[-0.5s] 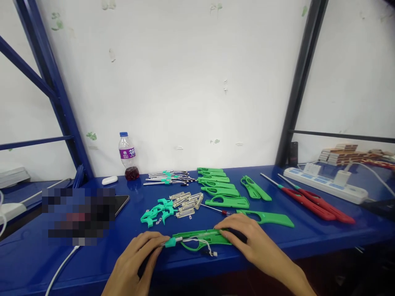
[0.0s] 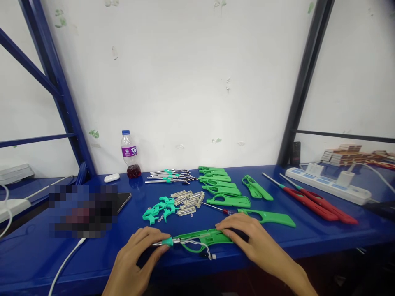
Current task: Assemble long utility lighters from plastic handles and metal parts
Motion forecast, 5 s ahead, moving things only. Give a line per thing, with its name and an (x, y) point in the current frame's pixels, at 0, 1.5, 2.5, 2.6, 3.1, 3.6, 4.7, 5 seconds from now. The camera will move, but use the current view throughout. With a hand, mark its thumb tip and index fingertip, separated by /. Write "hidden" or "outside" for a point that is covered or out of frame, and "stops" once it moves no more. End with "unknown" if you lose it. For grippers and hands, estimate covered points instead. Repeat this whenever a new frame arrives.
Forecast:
left hand: (167, 243)/(169, 239) (172, 246)/(179, 250) (164, 253)/(182, 240) (163, 254)/(182, 241) (168, 247)/(182, 228) (194, 231)/(197, 241) (180, 206)/(183, 208) (183, 211)/(183, 213)
right hand: (223, 232)/(216, 230) (223, 229)/(218, 235) (207, 251)/(210, 248) (208, 244)/(209, 244) stops

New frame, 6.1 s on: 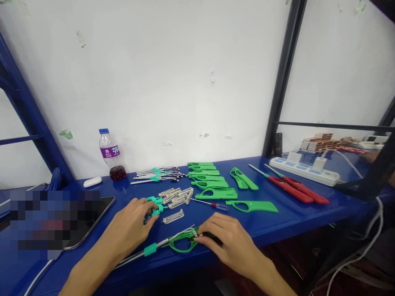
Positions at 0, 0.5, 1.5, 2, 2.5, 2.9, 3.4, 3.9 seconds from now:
teal plastic trigger: hidden (152, 211) (179, 242) (183, 241) (186, 239) stops
left hand: (156, 212)/(157, 210) (145, 211)/(156, 202) (169, 234)/(183, 240) (169, 236)/(174, 243) (175, 234)/(179, 240) (174, 233)/(180, 240) (174, 235)/(180, 243) (176, 232)/(181, 239)

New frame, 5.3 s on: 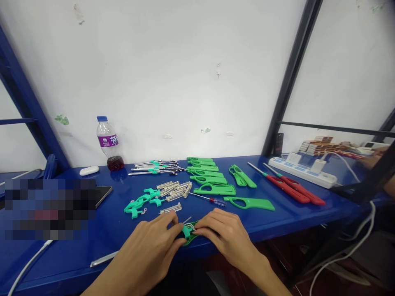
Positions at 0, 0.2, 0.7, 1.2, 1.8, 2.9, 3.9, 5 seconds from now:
metal lighter barrel with teal collar and wires: (147, 243) (147, 243) (147, 243) (148, 240) (150, 235) (149, 236) (151, 233) (144, 236)
left hand: (178, 235)/(183, 235) (177, 235)/(182, 237) (174, 233)/(184, 233) (152, 236)/(155, 241) (151, 234)/(156, 241) (158, 236)/(160, 234) (163, 230)/(164, 231) (144, 213)/(146, 212)
right hand: (196, 231)/(195, 232) (195, 232)/(196, 233) (196, 233)/(195, 238) (193, 241)/(196, 235) (197, 234)/(194, 235) (196, 233)/(193, 236) (196, 229)/(195, 234) (171, 210)/(169, 212)

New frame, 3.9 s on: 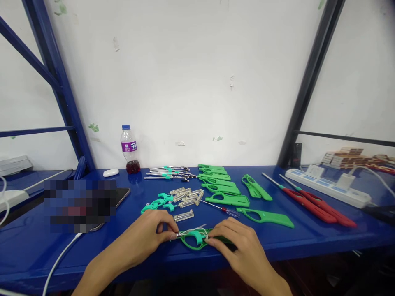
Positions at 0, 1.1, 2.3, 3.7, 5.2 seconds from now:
silver metal lever part: (184, 215) (183, 217) (188, 199) (182, 198) (179, 206)
left hand: (176, 234)/(177, 236) (158, 215)/(160, 215) (159, 203)/(162, 207) (166, 200)/(170, 200) (154, 205)/(157, 217)
right hand: (209, 237)/(208, 242) (185, 215)/(183, 217) (183, 201)/(182, 199) (176, 202)/(175, 200) (173, 214)/(171, 212)

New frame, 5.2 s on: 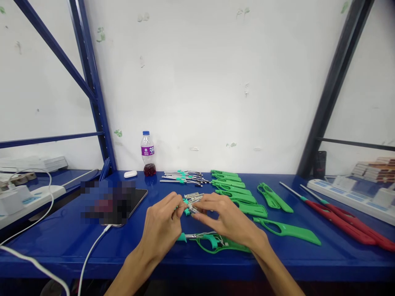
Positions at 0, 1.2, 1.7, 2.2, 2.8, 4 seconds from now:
silver metal lever part: (196, 210) (224, 184) (234, 179) (244, 177) (242, 180) (240, 180)
left hand: (174, 207)/(177, 218) (166, 217)/(170, 211) (164, 217)/(166, 214) (164, 213)/(168, 216) (174, 216)/(176, 221) (186, 211)/(189, 216)
right hand: (192, 216)/(190, 215) (227, 187)/(221, 190) (235, 182)/(230, 185) (242, 180)/(240, 183) (239, 182)/(238, 185) (236, 177)/(241, 190)

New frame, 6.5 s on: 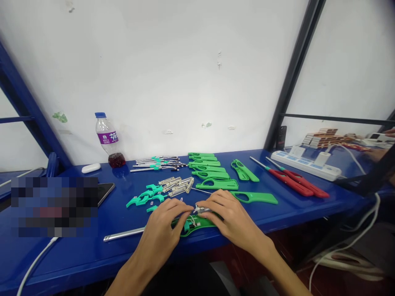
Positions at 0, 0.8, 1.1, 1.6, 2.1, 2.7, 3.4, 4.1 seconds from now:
left hand: (187, 210)/(194, 212) (188, 211)/(195, 213) (189, 212)/(196, 215) (189, 211)/(194, 214) (190, 212)/(196, 216) (190, 210)/(194, 214) (193, 235)/(189, 205) (186, 229)/(188, 220)

